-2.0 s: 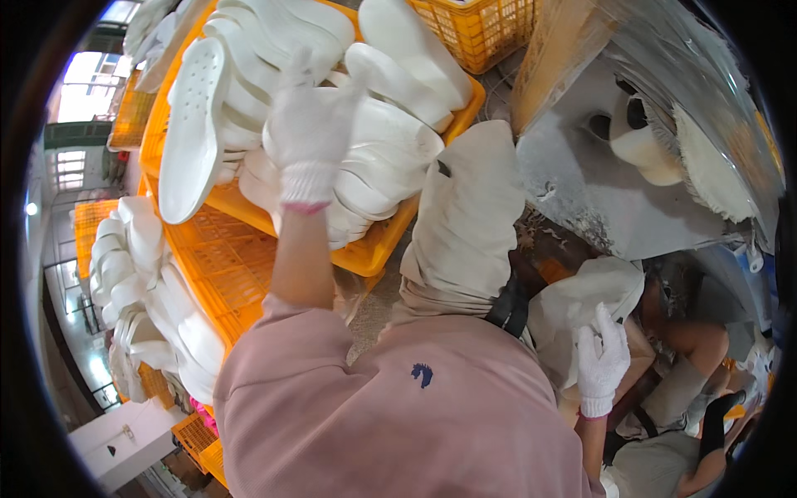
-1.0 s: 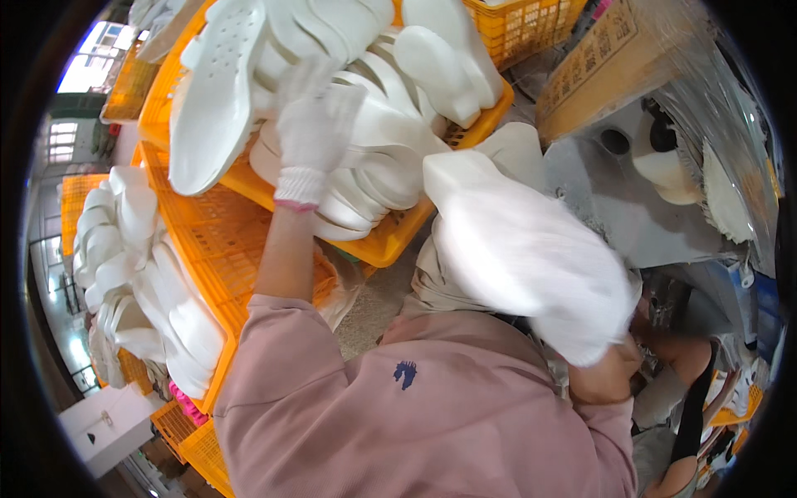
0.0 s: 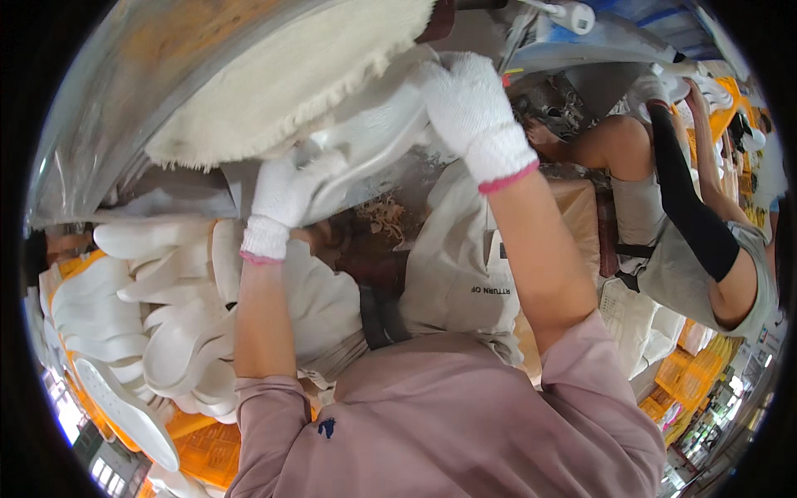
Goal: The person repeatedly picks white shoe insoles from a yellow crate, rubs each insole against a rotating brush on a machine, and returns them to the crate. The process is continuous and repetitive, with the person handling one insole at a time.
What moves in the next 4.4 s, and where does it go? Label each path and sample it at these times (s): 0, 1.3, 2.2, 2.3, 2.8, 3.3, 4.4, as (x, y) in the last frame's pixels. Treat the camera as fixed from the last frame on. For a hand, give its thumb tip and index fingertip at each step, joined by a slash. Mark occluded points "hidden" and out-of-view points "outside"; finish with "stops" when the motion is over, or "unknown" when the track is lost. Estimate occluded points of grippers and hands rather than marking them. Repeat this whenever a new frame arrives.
white shoe insole: (367, 137) (379, 178) (392, 170) (386, 169) (377, 144) (395, 162) (585, 206)
left hand: (332, 156)/(318, 141) (305, 131)/(387, 119) (313, 99)/(353, 105) (320, 105)/(360, 108) (323, 108)/(361, 105) (310, 121)/(368, 103) (219, 301)/(205, 293)
right hand: (412, 82)/(422, 85) (386, 258)/(356, 222) (326, 207)/(327, 165) (340, 224)/(338, 182) (325, 191)/(348, 153) (388, 234)/(395, 205) (561, 272)/(566, 257)

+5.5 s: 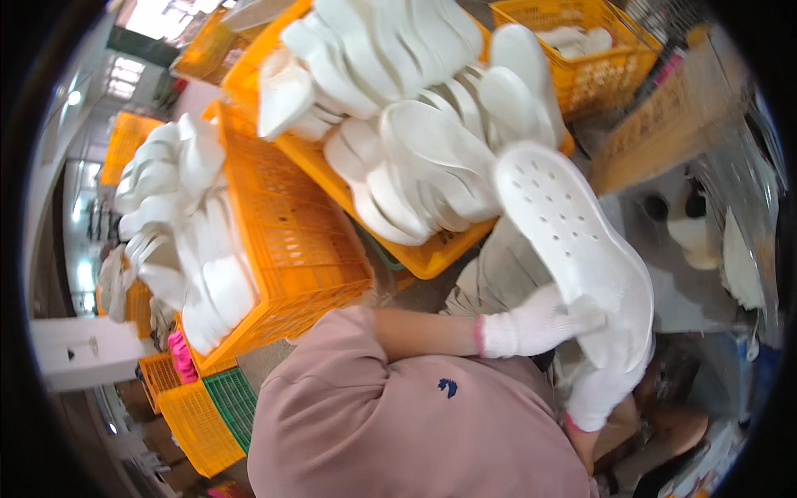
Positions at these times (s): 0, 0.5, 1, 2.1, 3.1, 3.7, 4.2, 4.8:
white shoe insole: (579, 249) (706, 336) (672, 307) (662, 290) (661, 276) (661, 268) (666, 270) (660, 288)
left hand: (592, 300)/(595, 264) (699, 277)/(703, 287) (665, 289)/(661, 286) (664, 232)/(670, 271) (664, 234)/(672, 252) (657, 232)/(662, 244) (659, 235)/(668, 252) (659, 258)/(660, 267)
right hand: (610, 342)/(637, 317) (674, 354)/(696, 349) (694, 290)/(707, 291) (627, 323)/(648, 300) (622, 298)/(643, 285) (647, 267)/(666, 271) (637, 306)/(648, 304) (620, 362)/(628, 349)

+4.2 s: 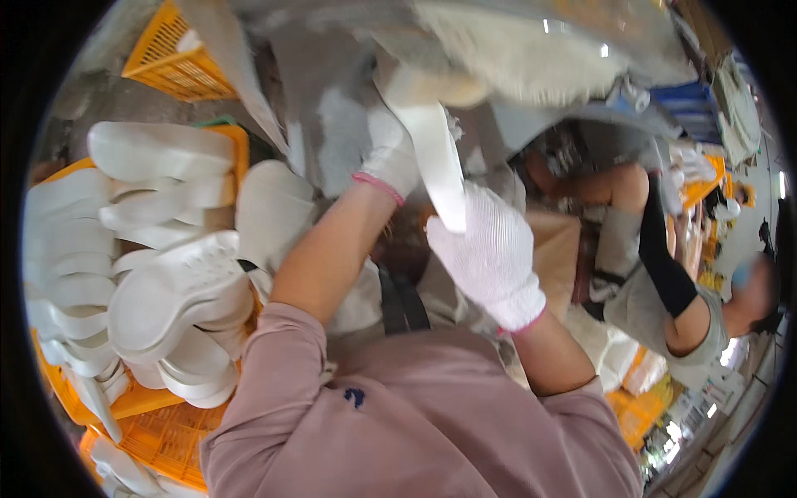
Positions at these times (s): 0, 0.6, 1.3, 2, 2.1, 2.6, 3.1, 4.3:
white shoe insole: (430, 149) (451, 179) hidden hidden hidden hidden hidden hidden
white shoe insole: (96, 406) (96, 406) (186, 385) (550, 178) (519, 126) (497, 163) (447, 134) (441, 201)
left hand: (406, 97)/(434, 99) (423, 126)/(435, 128) (272, 375)/(261, 371) (494, 113)/(495, 105) (462, 89)/(463, 89) (486, 129)/(481, 125) (440, 140)/(428, 123) (408, 100)/(437, 109)
right hand: (439, 211)/(451, 192) (488, 250)/(483, 232) (470, 274)/(450, 244) (559, 225)/(577, 193) (546, 169)/(555, 142) (508, 146)/(518, 118) (496, 96)/(509, 82) (417, 175)/(419, 148)

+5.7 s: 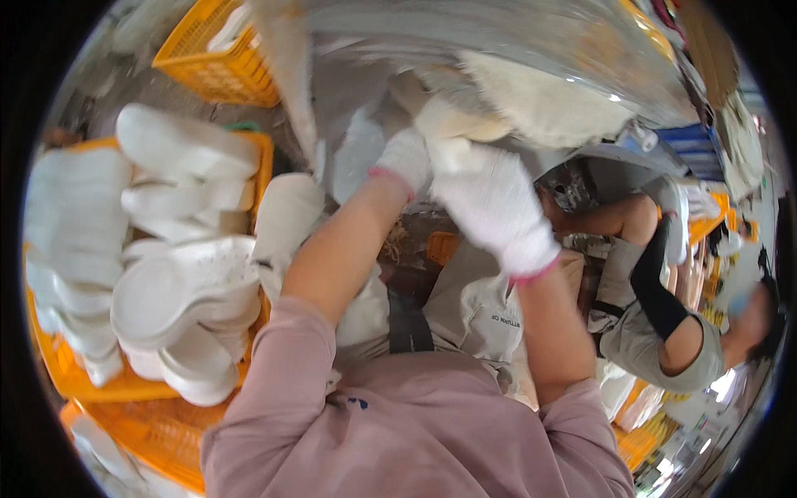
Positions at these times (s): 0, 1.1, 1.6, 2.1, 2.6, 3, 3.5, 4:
white shoe insole: (178, 286) (206, 289) (206, 264) (458, 280) (550, 193) (459, 195) (471, 136) (502, 176)
white shoe insole: hidden (237, 294) (249, 235) (187, 280) stops
left hand: (432, 113)/(449, 118) (180, 317)/(148, 311) (207, 312)/(162, 304) (221, 277)/(193, 257) (512, 132)/(517, 134) (471, 182)/(465, 156) (461, 117)/(445, 117) (484, 146)/(503, 158)
right hand: (447, 216)/(453, 205) (425, 297)/(419, 263) (220, 307)/(183, 246) (549, 286)/(553, 258) (552, 236)/(561, 215) (514, 141)/(521, 128) (529, 128)/(537, 127) (508, 228)/(502, 204)

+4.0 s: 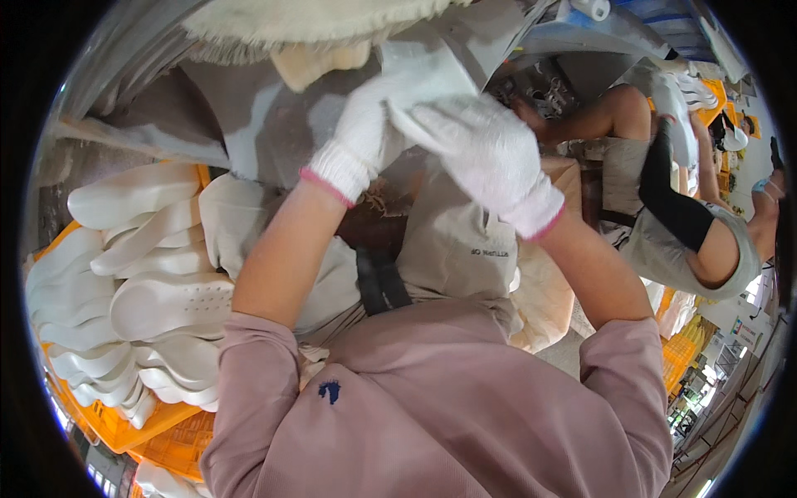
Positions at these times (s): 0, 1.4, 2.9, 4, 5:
white shoe insole: (430, 97) (362, 136) (437, 162) hidden hidden
white shoe insole: (135, 193) (135, 193) (135, 193) (104, 263) (452, 70)
left hand: (397, 72)/(429, 76) (310, 75)/(368, 74) (320, 138)/(320, 134) (104, 310)/(99, 288) (399, 44)/(407, 44)
right hand: (446, 154)/(428, 129) (347, 197)/(364, 154) (518, 247)/(506, 226) (365, 300)/(340, 278) (488, 103)/(499, 77)

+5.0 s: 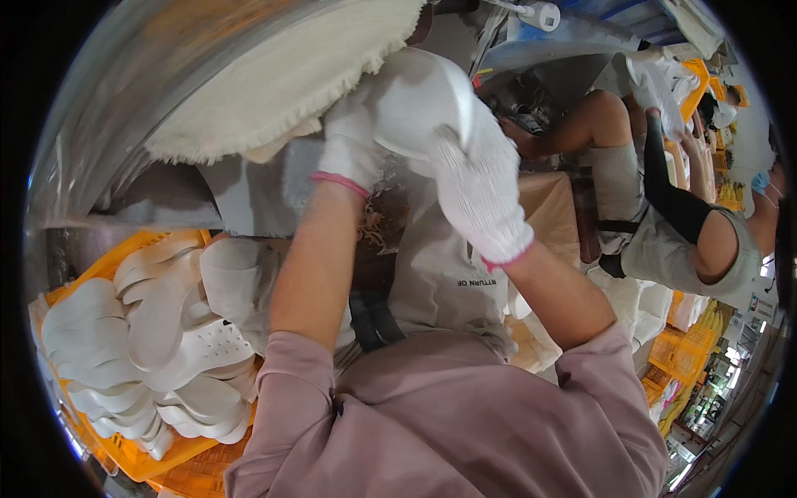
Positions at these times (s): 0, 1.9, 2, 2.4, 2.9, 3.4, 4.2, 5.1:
white shoe insole: (421, 106) (345, 168) (344, 147) (360, 203) (343, 149) (349, 171) (415, 197) hidden
white shoe insole: (164, 314) (164, 314) (164, 314) (164, 314) (164, 314) (164, 314) (164, 314) (428, 222)
left hand: (366, 88)/(376, 85) (347, 125)/(353, 120) (339, 129)/(341, 114) (287, 116)/(327, 107) (286, 123)/(324, 114) (308, 132)/(331, 125) (293, 180)/(295, 181) (378, 202)/(380, 175)
right hand: (447, 143)/(457, 112) (331, 205)/(332, 187) (324, 182)/(325, 165) (305, 222)/(301, 180) (314, 209)/(328, 167) (328, 235)/(337, 191) (480, 257)/(478, 219) (506, 253)/(504, 232)

